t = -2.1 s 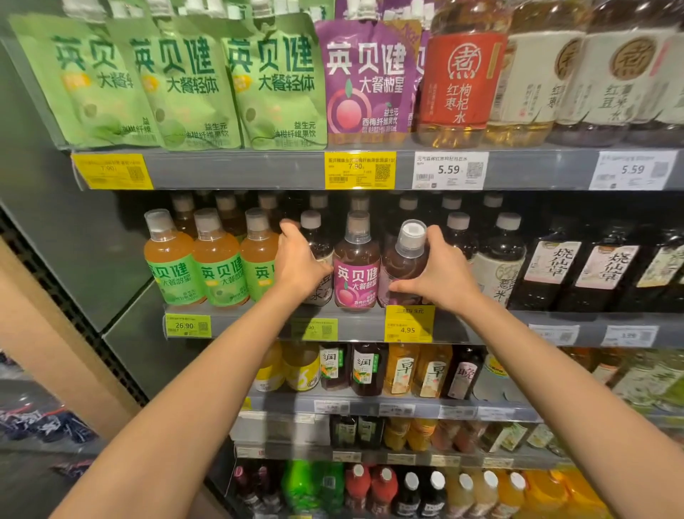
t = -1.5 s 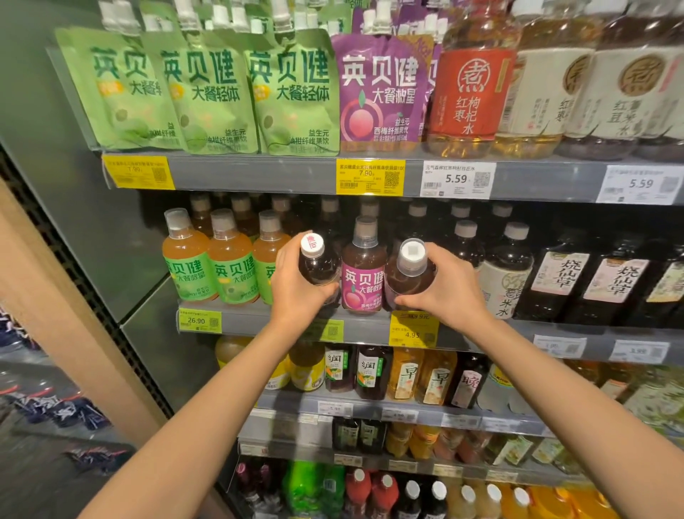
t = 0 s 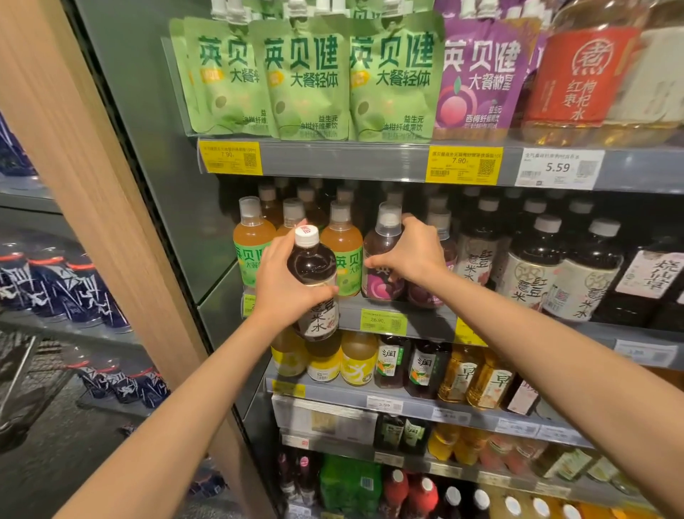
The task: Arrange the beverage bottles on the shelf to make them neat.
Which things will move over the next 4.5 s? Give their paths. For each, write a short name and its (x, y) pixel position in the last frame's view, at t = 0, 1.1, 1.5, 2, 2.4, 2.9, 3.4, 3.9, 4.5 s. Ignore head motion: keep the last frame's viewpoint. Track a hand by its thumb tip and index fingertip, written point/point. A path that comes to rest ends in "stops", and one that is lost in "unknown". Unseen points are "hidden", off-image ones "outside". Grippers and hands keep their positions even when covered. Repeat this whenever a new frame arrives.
dark red bean barley water bottle: (314, 285) (327, 285) (400, 289) (477, 271) (490, 253) (479, 259) (476, 265) stops
left hand: (340, 287)/(309, 227) (354, 295)/(327, 233) (420, 298)/(409, 218) (505, 253)/(485, 203) (449, 286)/(424, 235) (441, 282)/(421, 236) (438, 282)/(419, 237) (438, 282)/(420, 237) (441, 277)/(418, 233)
right hand: (358, 263)/(391, 233) (395, 276)/(384, 222) (429, 322)/(417, 252) (462, 288)/(490, 225) (480, 271)/(505, 219) (467, 278)/(493, 226) (465, 285)/(491, 230) (472, 270)/(511, 196) (500, 257)/(527, 206)

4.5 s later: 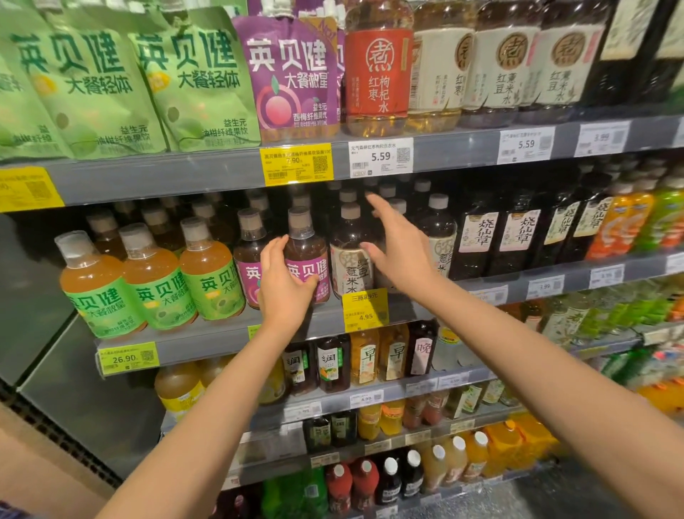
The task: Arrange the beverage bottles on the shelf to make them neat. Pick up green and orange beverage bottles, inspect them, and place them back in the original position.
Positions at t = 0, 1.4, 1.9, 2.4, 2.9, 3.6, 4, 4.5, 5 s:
green drink bottle with white cap: (663, 217) (663, 217) (663, 217) (663, 217) (663, 217) (663, 217) (660, 220) outside outside
left hand: (317, 274)/(285, 236) (375, 285)/(352, 268) (513, 258)/(514, 244) (515, 255)/(554, 188) (591, 240)/(599, 214) (664, 193)/(657, 175) outside/(674, 175) outside outside
right hand: (361, 244)/(372, 193) (437, 268)/(449, 268) (535, 255)/(535, 274) (599, 254)/(595, 264) (622, 250)/(620, 259) outside outside outside (669, 214)/outside

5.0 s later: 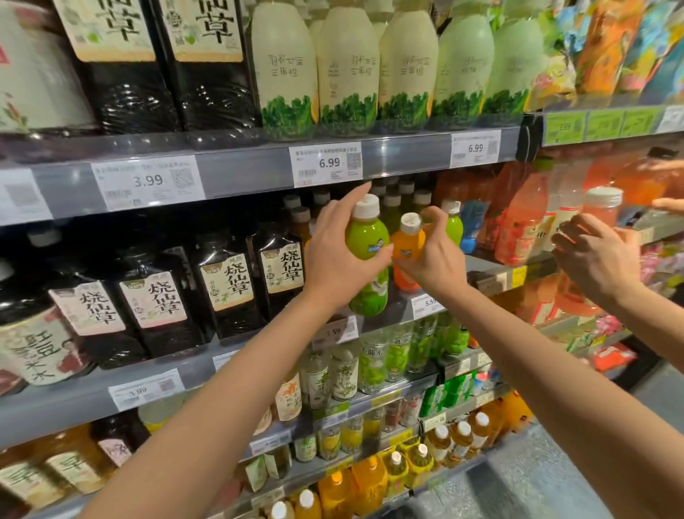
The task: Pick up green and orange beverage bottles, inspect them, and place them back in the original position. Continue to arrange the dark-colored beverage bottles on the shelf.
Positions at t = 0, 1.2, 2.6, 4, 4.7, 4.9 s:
green drink bottle with white cap: (368, 257) (320, 279) (421, 246) (412, 245) stops
orange drink bottle with white cap: (408, 254) (386, 255) (384, 256) (385, 245) (379, 256) (379, 256)
left hand: (390, 244)/(367, 182) (345, 256)/(317, 205) (365, 230)/(382, 200) (329, 228)/(342, 208) (154, 318)/(51, 297) (173, 323)/(56, 305)
right hand: (393, 253)/(423, 212) (379, 243)/(415, 217) (403, 264)/(430, 253) (367, 264)/(380, 252) (208, 299)/(240, 247) (204, 299)/(246, 231)

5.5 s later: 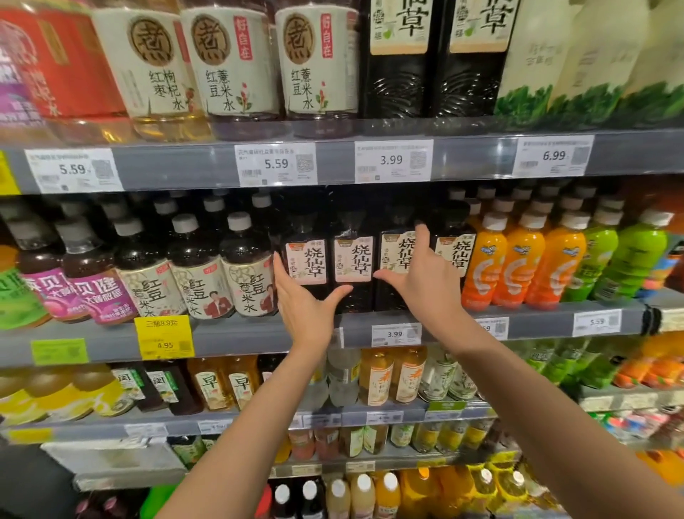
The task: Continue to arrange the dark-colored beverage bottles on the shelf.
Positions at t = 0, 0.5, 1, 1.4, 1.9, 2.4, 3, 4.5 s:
left hand: (351, 282)/(275, 252) (349, 282)/(281, 257) (358, 297)/(274, 252) (358, 295)/(276, 252) (352, 281)/(277, 251) (346, 281)/(277, 251) (326, 282)/(274, 261) (207, 298)/(183, 293)
right hand: (377, 268)/(422, 222) (379, 280)/(421, 222) (419, 292)/(469, 243) (418, 288)/(469, 242) (425, 239)/(477, 235) (430, 224)/(469, 238) (413, 269)/(478, 233) (243, 302)/(266, 306)

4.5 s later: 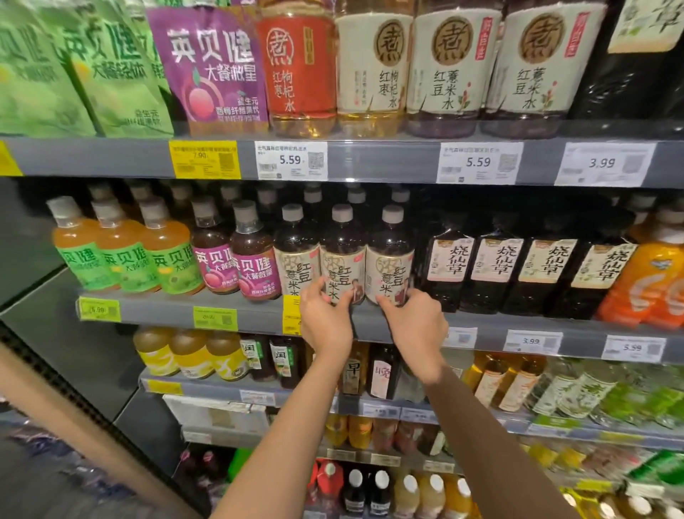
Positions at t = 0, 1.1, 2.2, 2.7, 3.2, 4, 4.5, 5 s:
left hand: (349, 285)/(324, 278) (267, 294)/(231, 278) (189, 286)/(150, 272) (160, 287)/(124, 272) (153, 273)/(102, 257) (98, 283)/(64, 268) (117, 277)/(66, 264) (99, 275)/(53, 261)
right hand: (381, 293)/(397, 298) (281, 250)/(296, 188) (189, 234)/(217, 245) (144, 242)/(163, 241) (132, 239)/(179, 225) (107, 236)/(115, 202) (110, 251)/(111, 201) (143, 255)/(141, 234)

